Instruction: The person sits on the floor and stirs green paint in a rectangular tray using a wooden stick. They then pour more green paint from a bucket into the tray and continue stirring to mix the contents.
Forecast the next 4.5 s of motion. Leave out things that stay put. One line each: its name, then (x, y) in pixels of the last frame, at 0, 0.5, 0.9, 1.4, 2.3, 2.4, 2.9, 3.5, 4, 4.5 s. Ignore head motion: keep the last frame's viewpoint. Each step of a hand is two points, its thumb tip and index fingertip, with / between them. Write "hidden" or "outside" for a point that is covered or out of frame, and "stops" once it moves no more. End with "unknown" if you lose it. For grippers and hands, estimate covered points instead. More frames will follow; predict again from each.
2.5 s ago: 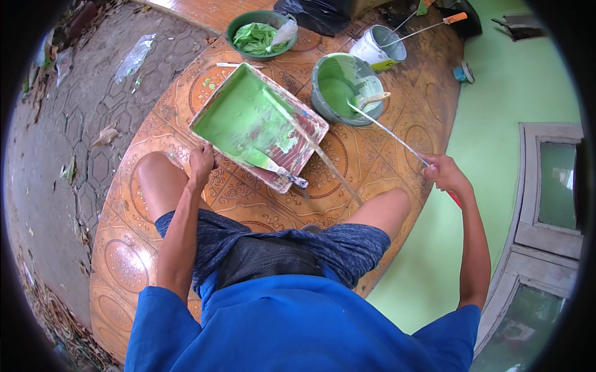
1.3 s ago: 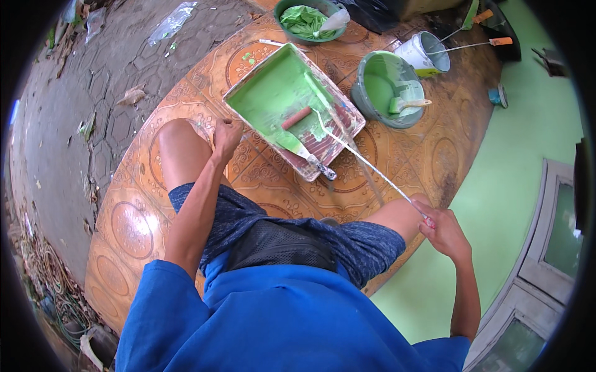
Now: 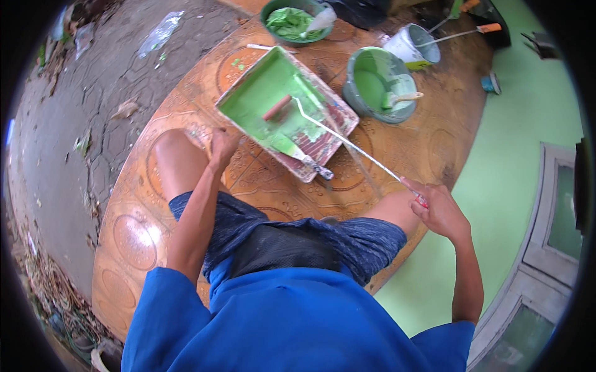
long-handled paint roller with red grip: (357, 149) (437, 140) (427, 138) (444, 133) (363, 160) (356, 152) (356, 149) (355, 144) (368, 149) (366, 147)
left hand: (235, 132)/(221, 128) (232, 134)/(219, 129) (238, 135)/(225, 129) (247, 140)/(240, 147) (266, 147)/(257, 140) (266, 146)/(259, 140) (265, 146)/(259, 141) (270, 148)/(264, 140) (265, 147)/(260, 143) (265, 147)/(260, 144)
right hand: (415, 203)/(405, 179) (464, 219)/(466, 194) (459, 175)/(450, 154) (486, 229)/(486, 203) (427, 218)/(416, 194) (424, 214)/(413, 191) (426, 204)/(414, 178) (425, 202)/(415, 176) (437, 205)/(424, 180) (439, 204)/(427, 181)

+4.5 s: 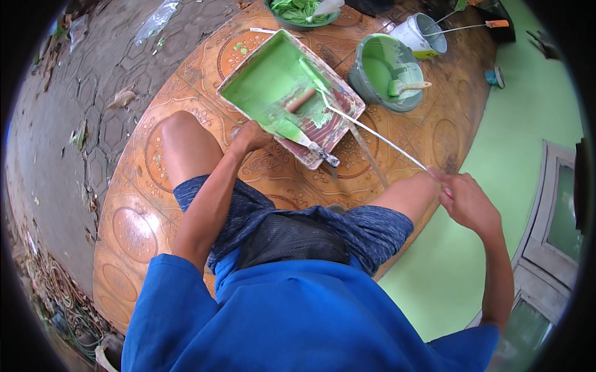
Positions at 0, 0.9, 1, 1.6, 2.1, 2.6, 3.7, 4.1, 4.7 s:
long-handled paint roller with red grip: (377, 136) (381, 141) (381, 138) (418, 153) (437, 118) (416, 118) (404, 103) stops
long wooden stirring stick: (346, 119) (346, 119) (346, 119) (346, 119) (346, 119) (346, 119) (350, 108) (333, 113) (328, 123)
left hand: (270, 133)/(265, 129) (271, 131)/(266, 128) (271, 132)/(266, 129) (180, 253)/(227, 225) (378, 299)/(375, 258) (374, 181)/(366, 180) (312, 138)/(313, 145) stops
right hand: (450, 196)/(438, 172) (455, 206)/(445, 181) (451, 201)/(440, 177) (456, 224)/(455, 197) (429, 179)/(436, 172) (409, 169)/(420, 155) (374, 138)/(371, 120) (364, 137)/(356, 122) (357, 143)/(347, 127)

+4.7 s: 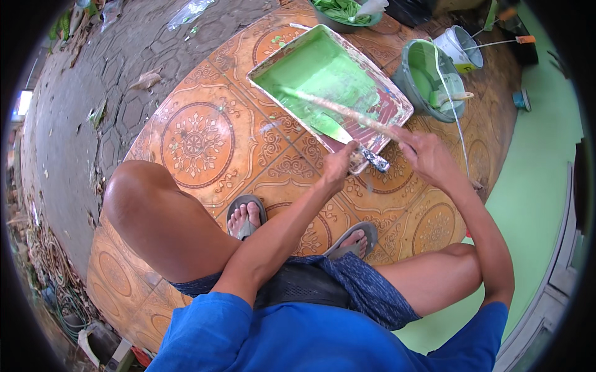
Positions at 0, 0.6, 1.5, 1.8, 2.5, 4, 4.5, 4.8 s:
long wooden stirring stick: (372, 124) (375, 127) (386, 100) (385, 102) (375, 108) (391, 96) (394, 101) (395, 103)
right hand: (406, 146)/(396, 127) (423, 155)/(413, 136) (418, 123)/(411, 107) (415, 123)/(408, 107) (406, 130)/(396, 113) (422, 120)/(416, 106) stops

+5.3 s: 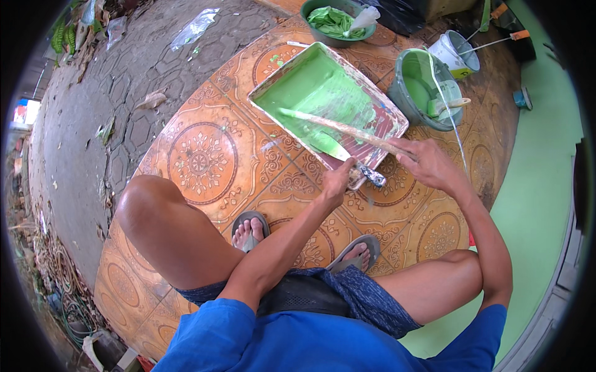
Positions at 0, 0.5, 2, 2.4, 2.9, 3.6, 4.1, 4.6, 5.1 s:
long wooden stirring stick: (371, 139) (369, 128) (382, 132) (384, 126) (385, 112) (398, 110) (392, 110) (388, 105) (376, 109)
right hand: (403, 157)/(392, 140) (393, 147)/(384, 130) (406, 146)/(398, 133) (409, 136)/(402, 125) (420, 131)/(418, 119) (425, 131)/(423, 121) (419, 133)/(417, 124) (407, 123)/(406, 115) (403, 130)/(401, 119)

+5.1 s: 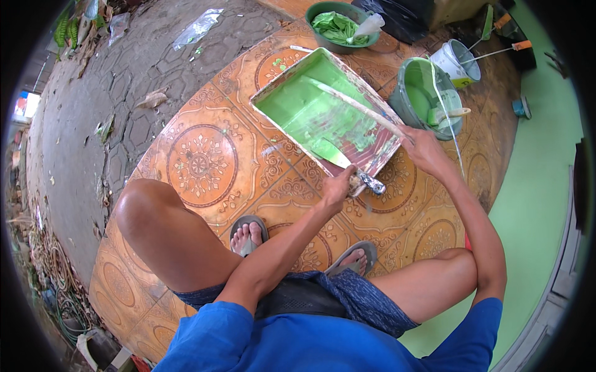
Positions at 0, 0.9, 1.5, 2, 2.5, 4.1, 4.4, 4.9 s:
long wooden stirring stick: (377, 117) (381, 127) (390, 118) (385, 129) (392, 116) (366, 144) (379, 131) (393, 119)
right hand: (403, 138)/(401, 128) (414, 148)/(409, 135) (424, 147)/(422, 136) (421, 152)/(418, 142) (423, 144)/(422, 133) (387, 157)/(381, 143) (410, 149)/(404, 134) (422, 144)/(419, 131)

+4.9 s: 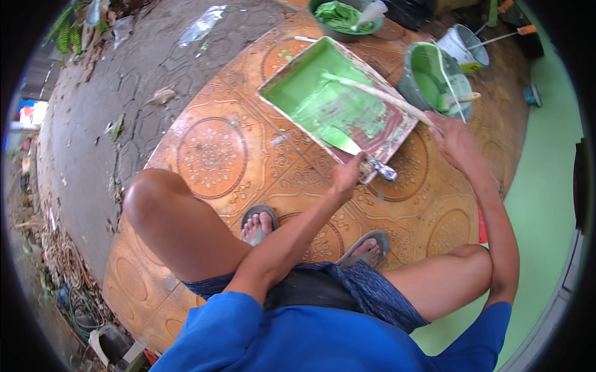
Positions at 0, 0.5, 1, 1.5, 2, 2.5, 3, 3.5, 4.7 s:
long wooden stirring stick: (402, 104) (399, 109) (409, 100) (398, 105) (388, 103) (380, 124) (395, 114) (403, 105) (400, 116)
right hand: (433, 130)/(429, 116) (434, 131)/(429, 117) (439, 128)/(437, 116) (431, 126)/(427, 113) (418, 128)/(414, 114) (407, 139)/(399, 125) (430, 133)/(424, 119) (437, 130)/(434, 122) (428, 133)/(421, 119)

